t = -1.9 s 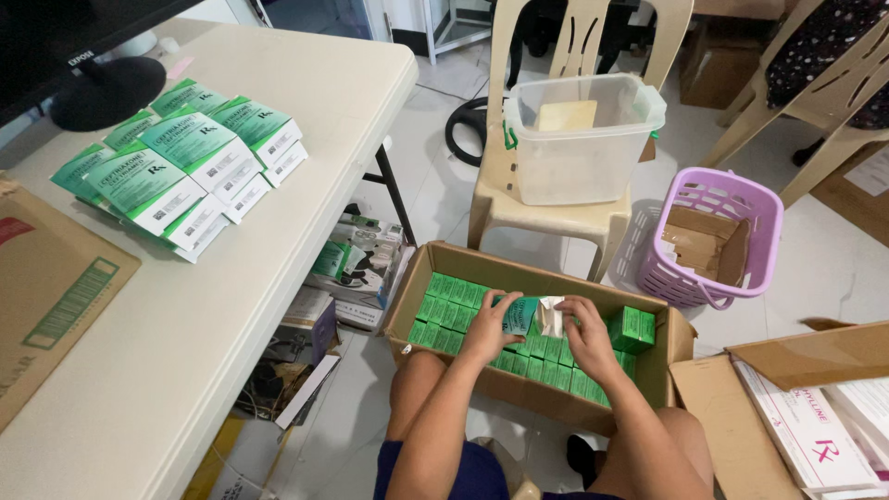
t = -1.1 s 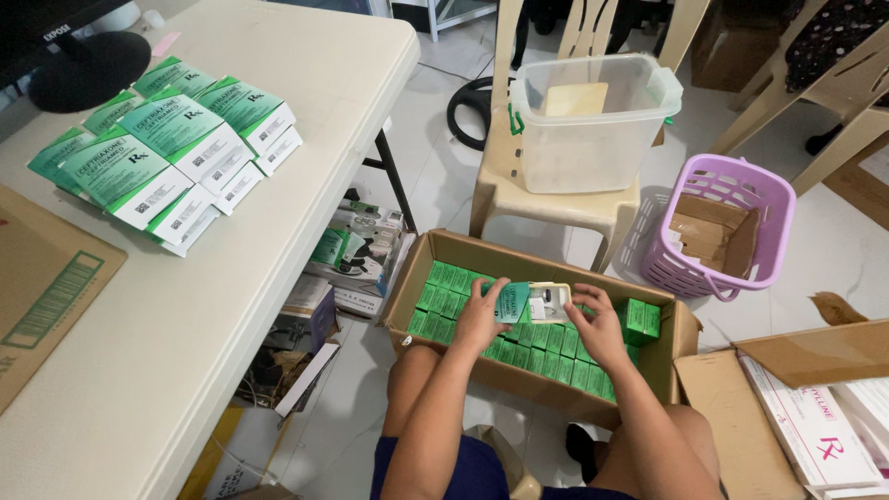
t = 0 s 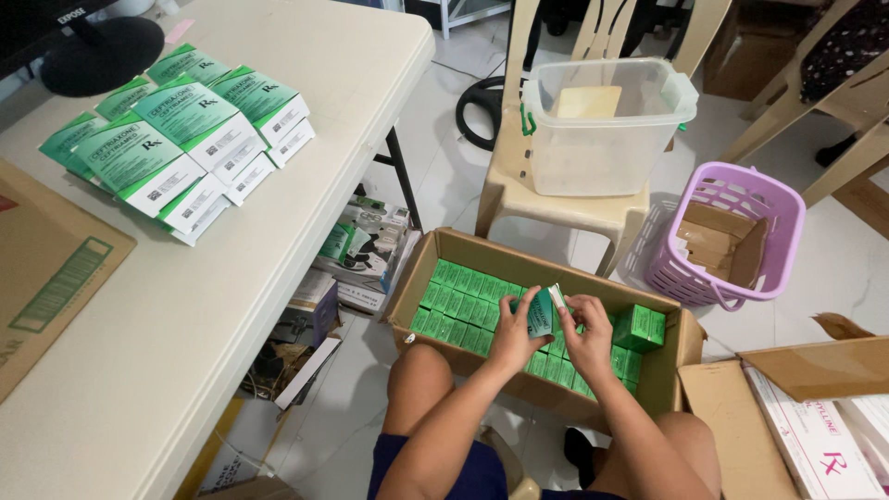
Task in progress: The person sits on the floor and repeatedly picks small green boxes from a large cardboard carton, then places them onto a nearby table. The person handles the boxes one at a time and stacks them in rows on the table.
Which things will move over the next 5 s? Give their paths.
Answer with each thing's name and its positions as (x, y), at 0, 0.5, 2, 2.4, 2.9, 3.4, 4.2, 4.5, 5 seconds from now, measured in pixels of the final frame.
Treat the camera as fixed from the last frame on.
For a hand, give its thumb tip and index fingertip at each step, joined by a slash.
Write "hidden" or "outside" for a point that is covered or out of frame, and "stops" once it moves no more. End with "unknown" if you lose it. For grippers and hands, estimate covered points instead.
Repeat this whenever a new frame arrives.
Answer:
green medicine box: (539, 314) (528, 294) (256, 84) stops
green medicine box: (635, 328) (635, 328) (635, 328) (635, 328) (639, 322) (608, 310) (554, 364) (544, 353) (551, 357)
left hand: (552, 341)/(535, 287) (534, 319)/(510, 269) (301, 133)/(264, 86) (559, 309)/(549, 285) (589, 377)/(591, 338) (572, 359)/(569, 310) (532, 380)/(552, 331) (536, 367)/(533, 313) (543, 378)/(550, 329)
right hand: (562, 309)/(567, 302) (533, 319)/(547, 283) (382, 112)/(382, 81) (584, 316)/(586, 308) (619, 345)/(643, 331) (605, 328)/(627, 326) (557, 360)/(568, 336) (576, 358)/(568, 344) (558, 355)/(560, 346)

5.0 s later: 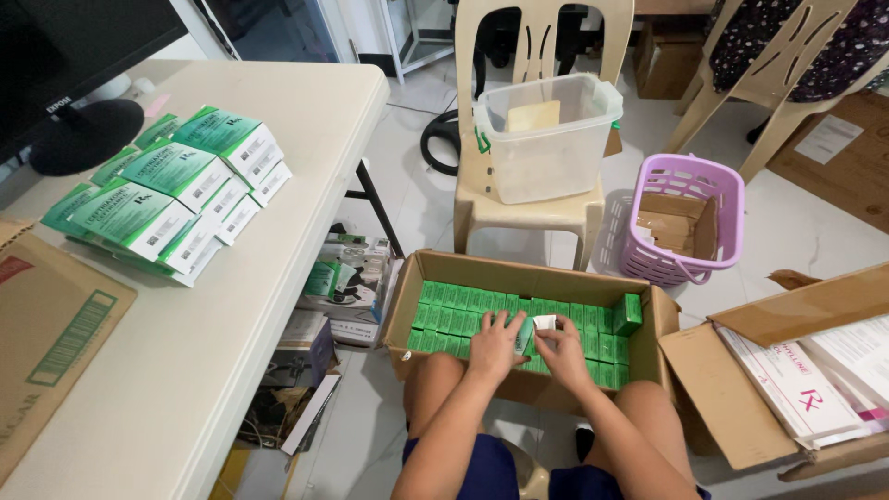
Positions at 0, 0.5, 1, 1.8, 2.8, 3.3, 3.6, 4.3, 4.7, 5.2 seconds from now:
green medicine box: (522, 333) (510, 325) (515, 320) (503, 315) (501, 324) (518, 292) (519, 287) (521, 300) (508, 295) (503, 312)
left hand: (525, 362)/(523, 315) (518, 355)/(509, 304) (529, 350)/(524, 294) (501, 334)/(499, 294) (488, 320)/(492, 301) (528, 317)/(530, 305) (528, 304)/(536, 282) (537, 318)/(551, 291) (503, 326)/(509, 284) (512, 340)/(518, 322)
right hand: (535, 339)/(536, 331) (558, 326)/(558, 327) (545, 322)/(540, 312) (579, 316)/(570, 318) (559, 316)/(552, 304) (557, 315)/(544, 301) (552, 318)/(547, 305) (543, 323)/(538, 323) (551, 322)/(552, 327) (553, 328)/(564, 324)

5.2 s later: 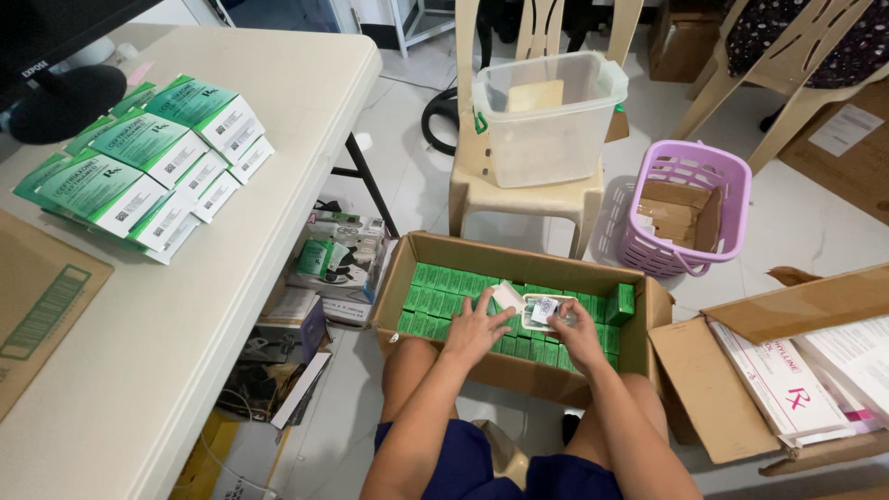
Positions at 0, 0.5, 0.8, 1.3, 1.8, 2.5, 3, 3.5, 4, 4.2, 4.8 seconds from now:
green medicine box: (495, 303) (493, 309) (508, 315) (511, 318) (518, 321) (518, 320) (526, 316) (526, 321) (482, 274) (379, 217) (217, 200)
left hand: (506, 329)/(513, 312) (494, 334)/(509, 323) (510, 341)/(529, 336) (514, 340)/(536, 340) (523, 349)/(542, 328) (526, 346)/(514, 289) (531, 341)/(514, 294) (536, 345)/(516, 292) (492, 293)/(462, 252) (390, 238)/(341, 202) (224, 250)/(151, 222)
right hand: (549, 319)/(560, 316) (557, 317)/(553, 303) (548, 321)/(545, 308) (540, 326)/(537, 320) (536, 323)/(532, 312) (538, 314)/(534, 307) (538, 318)/(545, 301) (536, 317)/(538, 311) (486, 287)/(492, 264) (396, 235)/(393, 206) (227, 227)/(218, 156)

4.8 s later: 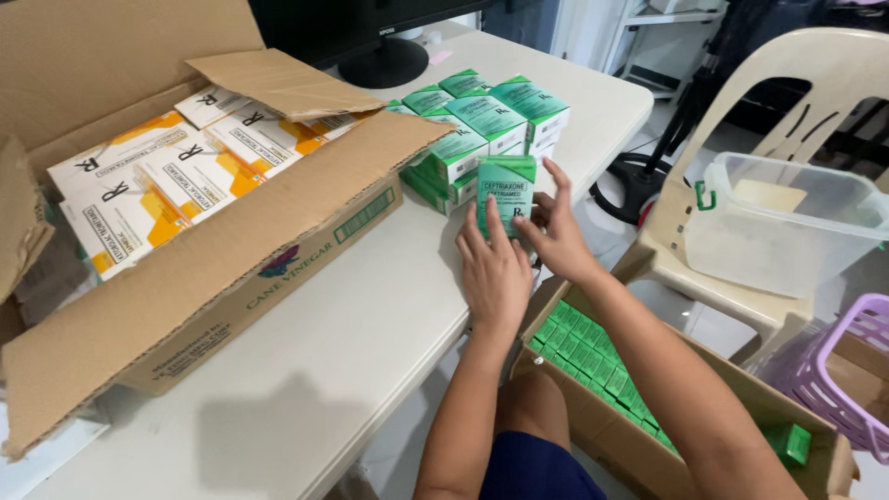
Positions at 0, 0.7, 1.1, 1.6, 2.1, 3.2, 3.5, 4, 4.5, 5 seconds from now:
green medicine box: (504, 194) (425, 224) (390, 239) stops
green medicine box: (790, 444) (790, 444) (790, 444) (794, 459) (734, 438) (730, 429) (732, 435) (685, 397) (670, 410) (673, 420)
left hand: (513, 241)/(485, 197) (450, 253)/(440, 226) (668, 346)/(671, 322) (692, 443)/(693, 420) (676, 453)/(679, 430) (671, 443)/(674, 420) (658, 444)/(660, 421) (673, 429)/(676, 369) (647, 434)/(681, 386) (655, 447)/(677, 400)
right hand: (514, 222)/(540, 164) (516, 273)/(514, 257) (666, 372)/(666, 365) (753, 457)/(796, 463) (737, 462)/(756, 438) (719, 441)/(714, 414) (714, 447)/(726, 413) (675, 427)/(686, 376) (670, 423)/(680, 398) (694, 440)/(689, 431)

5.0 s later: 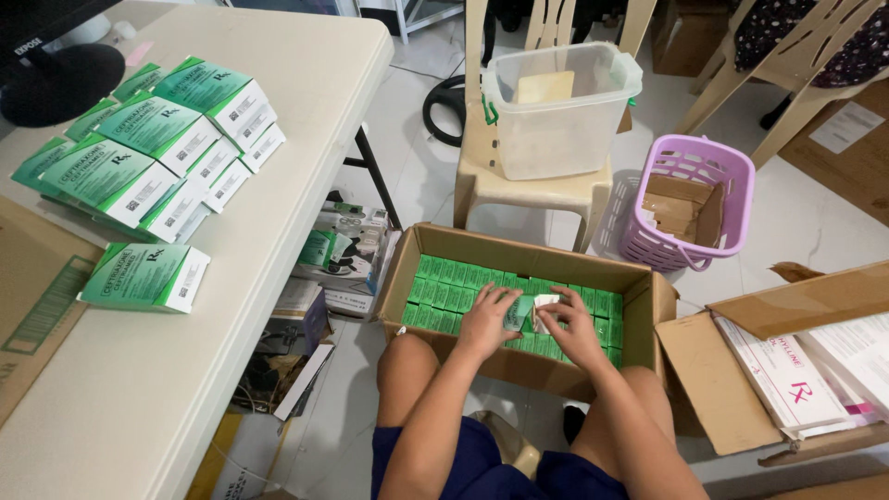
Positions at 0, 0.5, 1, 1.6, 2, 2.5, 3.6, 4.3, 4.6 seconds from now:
green medicine box: (520, 312) (499, 308) (506, 309) (476, 297) (493, 282) (507, 285) (483, 288) (493, 316) (501, 324)
white plastic vial tray: (545, 314) (535, 310) (532, 309) (537, 314) (525, 315) (525, 312) (550, 296) (530, 313) (528, 321)
left hand: (517, 340)/(519, 293) (499, 337)/(498, 288) (510, 339)/(505, 289) (489, 300)/(492, 278) (497, 288)/(506, 267) (506, 291)/(519, 269) (489, 316)/(492, 289) (501, 343)/(519, 337) (510, 349)/(537, 335)
right hand: (545, 319)/(541, 313) (554, 312)/(552, 313) (545, 312)/(541, 311) (556, 307)/(553, 311) (541, 312)/(532, 296) (543, 310)/(531, 290) (559, 296)/(568, 294) (531, 314)/(542, 299) (524, 326)/(530, 304)

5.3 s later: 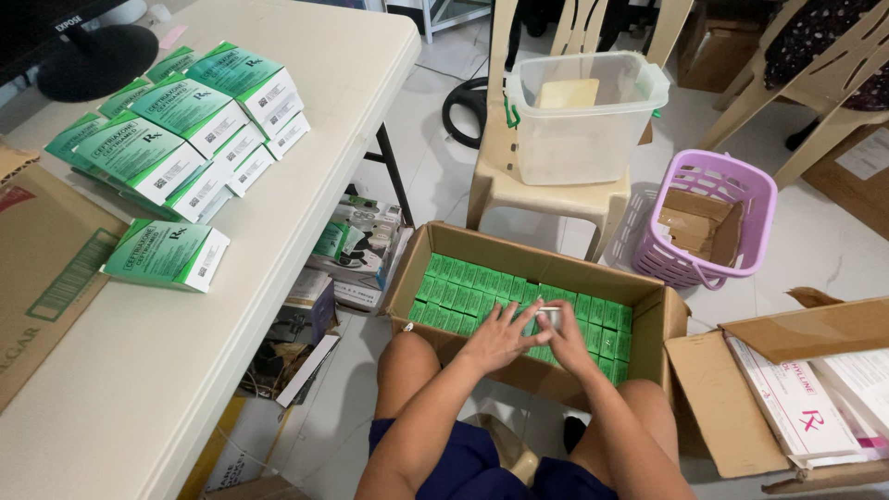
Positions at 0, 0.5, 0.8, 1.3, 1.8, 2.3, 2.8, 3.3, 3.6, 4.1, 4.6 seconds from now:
green medicine box: (529, 319) (528, 311) (533, 313) (523, 304) (377, 201) (169, 221) (185, 249) stops
left hand: (530, 344)/(555, 333) (530, 338)/(523, 286) (537, 341)/(530, 287) (529, 315)/(510, 267) (368, 225)/(304, 183) (160, 256)/(135, 258) (349, 250)/(305, 228) (526, 297)/(524, 285) (537, 295)/(536, 284) (540, 295)/(540, 287) (533, 294)/(532, 286)
right hand: (542, 319)/(551, 308) (546, 316)/(556, 298) (552, 311)/(551, 300) (521, 319)/(525, 291) (408, 234)/(414, 192) (214, 205)/(223, 187) (372, 219)/(373, 193) (576, 302)/(578, 297) (549, 361)/(560, 341) (548, 363)/(545, 338) (550, 353)/(549, 335)

